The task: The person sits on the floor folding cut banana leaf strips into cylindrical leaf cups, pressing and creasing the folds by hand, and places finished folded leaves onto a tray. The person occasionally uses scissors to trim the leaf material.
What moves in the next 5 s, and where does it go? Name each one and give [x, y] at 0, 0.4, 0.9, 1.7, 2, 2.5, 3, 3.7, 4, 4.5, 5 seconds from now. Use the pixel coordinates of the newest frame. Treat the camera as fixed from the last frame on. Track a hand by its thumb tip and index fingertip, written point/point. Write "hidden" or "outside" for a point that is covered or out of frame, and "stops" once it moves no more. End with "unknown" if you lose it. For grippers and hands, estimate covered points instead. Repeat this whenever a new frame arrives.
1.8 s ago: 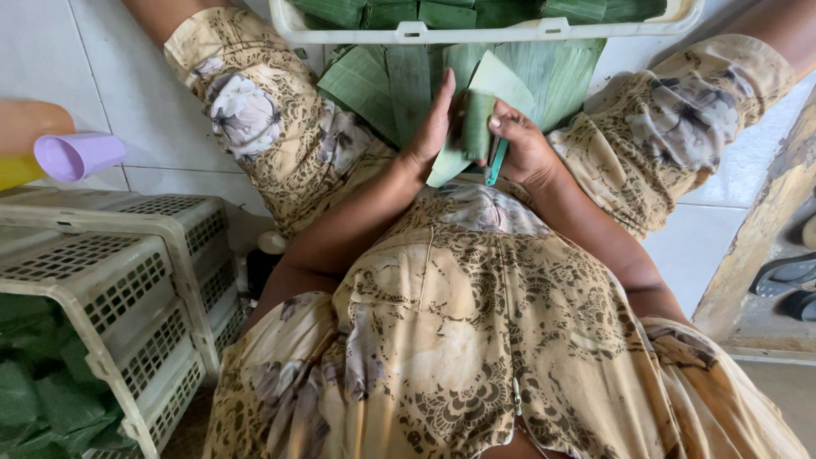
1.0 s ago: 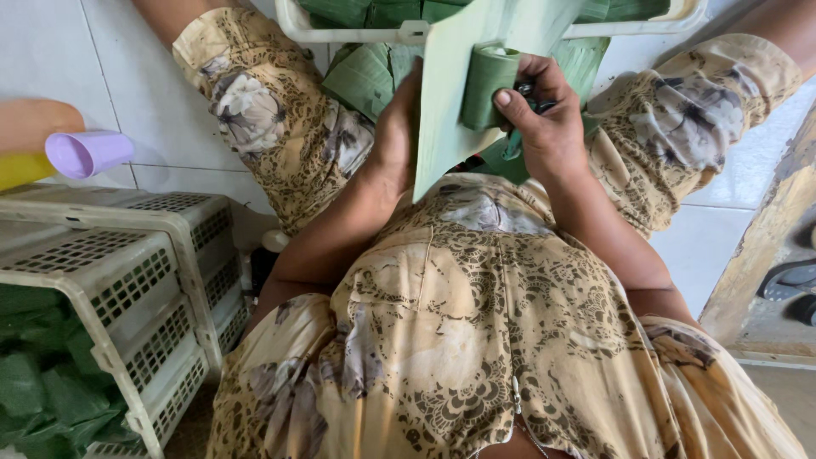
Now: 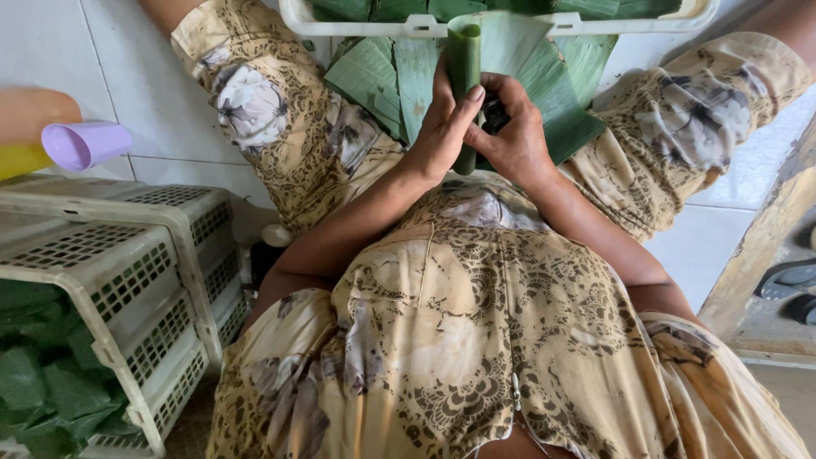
teal stapler: [493, 117] [504, 124] [507, 112] [495, 126] [500, 128] [500, 104] [502, 105] [485, 156] [490, 137] [484, 139] [505, 105]
wide banana leaf wrapper: [464, 87] [467, 99] [461, 115] [461, 127] [460, 137] [457, 142] [458, 149] [443, 141] [435, 156] [438, 161] [439, 149]
left hand: [473, 92]/[458, 48] [469, 105]/[460, 77] [470, 121]/[466, 82] [459, 79]/[460, 67] [454, 85]/[460, 80] [459, 89]/[453, 73] [466, 102]/[459, 100] [456, 91]/[462, 105] [464, 107]/[458, 109] [469, 113]/[463, 115] [461, 100]/[469, 111]
right hand: [459, 122]/[479, 80] [473, 120]/[481, 94] [484, 101]/[487, 101] [472, 80]/[472, 72] [480, 77]/[483, 79] [469, 101]/[474, 97] [475, 99]/[481, 91] [482, 125]/[472, 116] [469, 155]/[480, 105] [466, 152]/[484, 117] [488, 113]/[491, 79]

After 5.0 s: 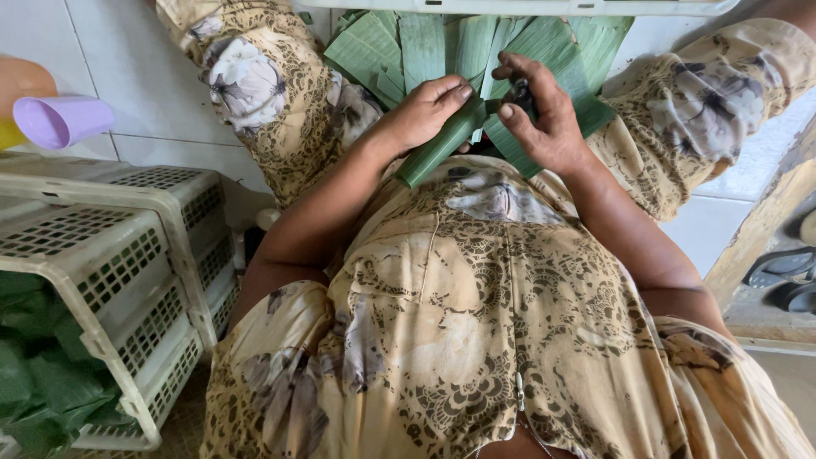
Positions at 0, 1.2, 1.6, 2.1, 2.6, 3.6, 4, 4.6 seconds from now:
teal stapler: [519, 99] [534, 114] [509, 136] [517, 136] [529, 114] [484, 142] [471, 150] [484, 114]
wide banana leaf wrapper: [442, 142] [477, 140] [472, 155] [475, 156] [484, 133] [447, 155] [439, 164] hidden
left hand: [469, 90]/[476, 101] [478, 100]/[489, 89] [473, 117]/[477, 110] [483, 134]/[469, 111] [476, 89]/[484, 98] [467, 111]/[463, 110] [464, 126]/[456, 129] [366, 19]/[352, 37]
right hand: [500, 107]/[506, 69] [503, 100]/[507, 92] [486, 131]/[491, 118] [491, 130]/[492, 125] [501, 101]/[504, 102] [463, 155]/[482, 114] [458, 160]/[473, 135] [463, 111]/[480, 100]

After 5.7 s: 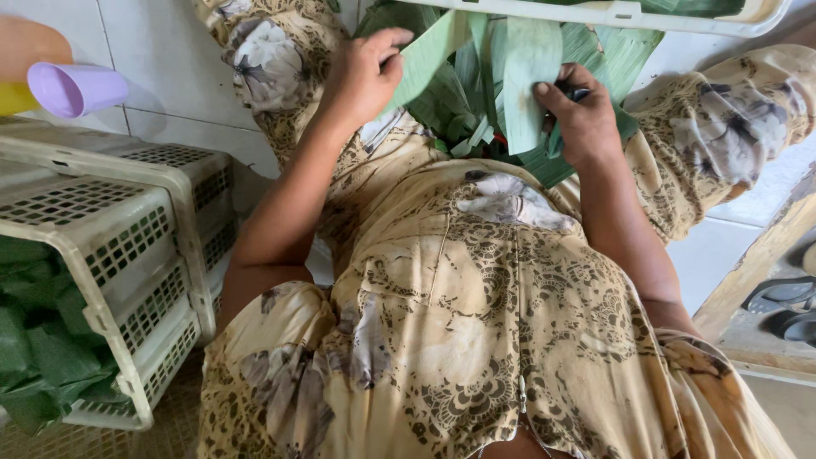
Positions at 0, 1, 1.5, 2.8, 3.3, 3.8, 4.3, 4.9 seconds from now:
teal stapler: [565, 105] [468, 85] [449, 89] hidden hidden hidden [598, 45] [559, 75]
pale banana leaf strip: [528, 79] [433, 58] [404, 54] [383, 63] [435, 9] [453, 32] [498, 66] [516, 40]
light green banana leaf strip: [421, 61] hidden hidden [418, 37] outside hidden hidden hidden
small dark banana leaf roll: hidden hidden hidden hidden hidden outside [502, 32] hidden
left hand: [399, 59]/[406, 44] [423, 70]/[409, 41] [399, 60]/[372, 24] [381, 70]/[385, 65] [409, 9]/outside [437, 21]/outside [477, 2]/outside [488, 53]/[503, 51]
right hand: [542, 87]/[547, 85] [440, 83]/[447, 78] [421, 90]/[435, 78] [467, 53]/[477, 35] unknown

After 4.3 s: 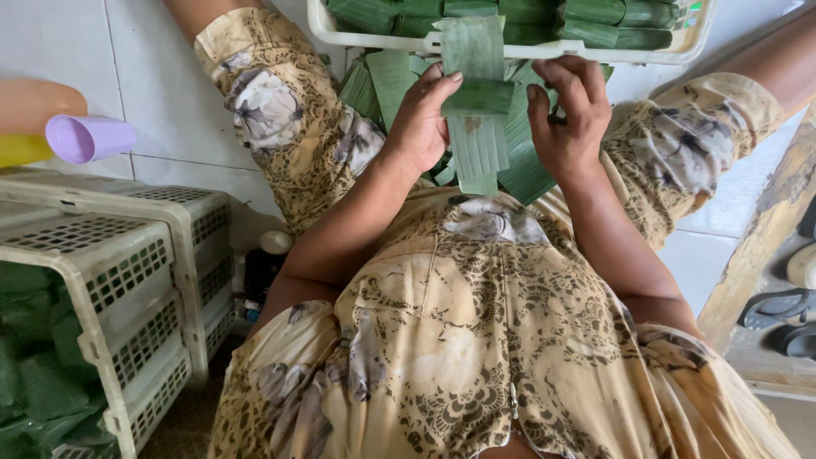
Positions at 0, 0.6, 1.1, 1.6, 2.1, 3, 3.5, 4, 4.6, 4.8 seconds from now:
teal stapler: [556, 105] [528, 129] [518, 156] [510, 177] [629, 198] [570, 144] [524, 152] [515, 163] [506, 166] [511, 170]
pale banana leaf strip: [476, 125] [487, 103] [481, 129] [478, 173] [628, 152] [532, 135] hidden hidden hidden hidden
wide banana leaf wrapper: [523, 156] [523, 156] [523, 156] [523, 156] [542, 147] [566, 134] [500, 157] [480, 157] [490, 158] [486, 169]
left hand: [455, 76]/[462, 70] [468, 113]/[481, 111] [458, 120]/[473, 112] [483, 176]/[480, 159] [548, 182]/[537, 153] [493, 128]/[506, 116] [488, 147]/[477, 115] [478, 146]/[477, 130] [473, 152]/[469, 119] [476, 152]/[470, 126]
right hand: [520, 96]/[529, 73] [496, 122]/[520, 98] [483, 157]/[490, 131] [486, 183]/[494, 154] [639, 158]/[648, 150] [543, 140]/[562, 128] [494, 144]/[492, 139] [492, 158]/[492, 133] [480, 161]/[493, 132] [491, 163]/[495, 140]

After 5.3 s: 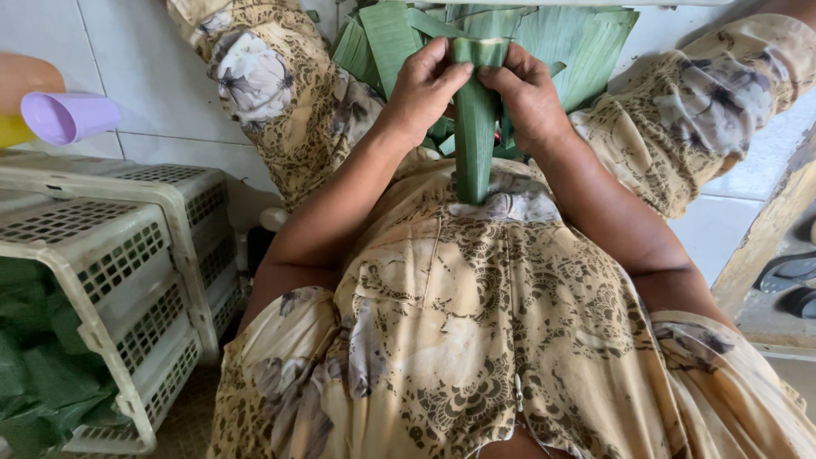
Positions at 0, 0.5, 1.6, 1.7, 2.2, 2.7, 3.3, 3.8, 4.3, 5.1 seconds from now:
teal stapler: [506, 130] [505, 149] [517, 113] [516, 112] [497, 167] [492, 148] [483, 152] [530, 122] [526, 133] [490, 152]
wide banana leaf wrapper: [474, 120] [470, 148] [469, 157] [468, 155] [449, 150] [436, 174] [430, 175] [460, 108] [480, 148] [461, 178]
left hand: [469, 70]/[471, 63] [463, 97]/[466, 90] [477, 107]/[469, 106] [478, 98]/[474, 99] [459, 94]/[471, 109] [473, 129]/[462, 127] [458, 125]/[456, 137] [414, 84]/[460, 69] [484, 145]/[480, 110] [451, 146]/[459, 136]
right hand: [487, 70]/[477, 62] [494, 101]/[487, 91] [488, 107]/[495, 94] [486, 102]/[495, 95] [490, 134]/[481, 122] [472, 171]/[485, 123] [468, 155]/[476, 124] [502, 125]/[511, 86] [499, 134]/[506, 119] [466, 153]/[475, 135]

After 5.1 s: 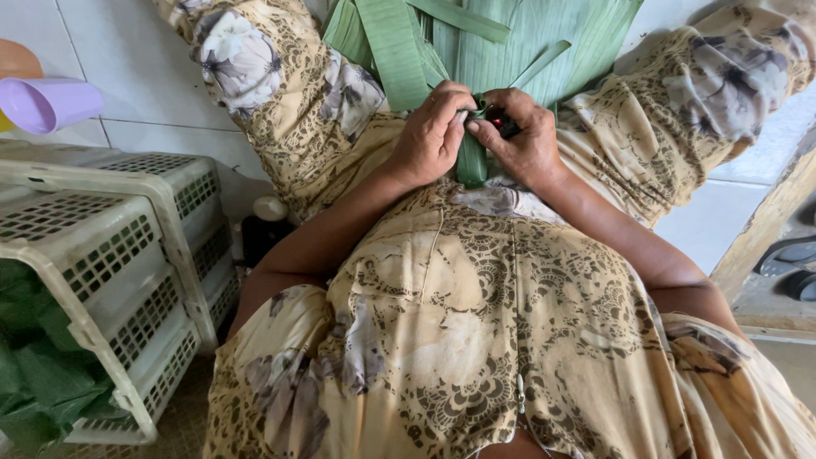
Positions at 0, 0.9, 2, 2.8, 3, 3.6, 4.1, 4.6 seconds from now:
teal stapler: [502, 122] [518, 113] [488, 135] [483, 133] [509, 114] [486, 86] [465, 62] hidden
wide banana leaf wrapper: [471, 150] [475, 143] [448, 149] [438, 134] [373, 13] hidden hidden hidden
long green banana leaf strip: [393, 51] [393, 51] [393, 51] [393, 51] [393, 51] [396, 51] [366, 46] [354, 52]
left hand: [459, 114]/[469, 103] [481, 106]/[470, 106] [464, 105]/[463, 107] [455, 95]/[453, 105] outside [408, 28]/[358, 1] outside [332, 14]/outside
right hand: [475, 124]/[486, 103] [491, 104]/[494, 102] [468, 154]/[481, 104] [467, 145]/[478, 110] [488, 124]/[502, 94] [482, 76]/[476, 63] [451, 53]/[447, 49] [422, 26]/[436, 14]

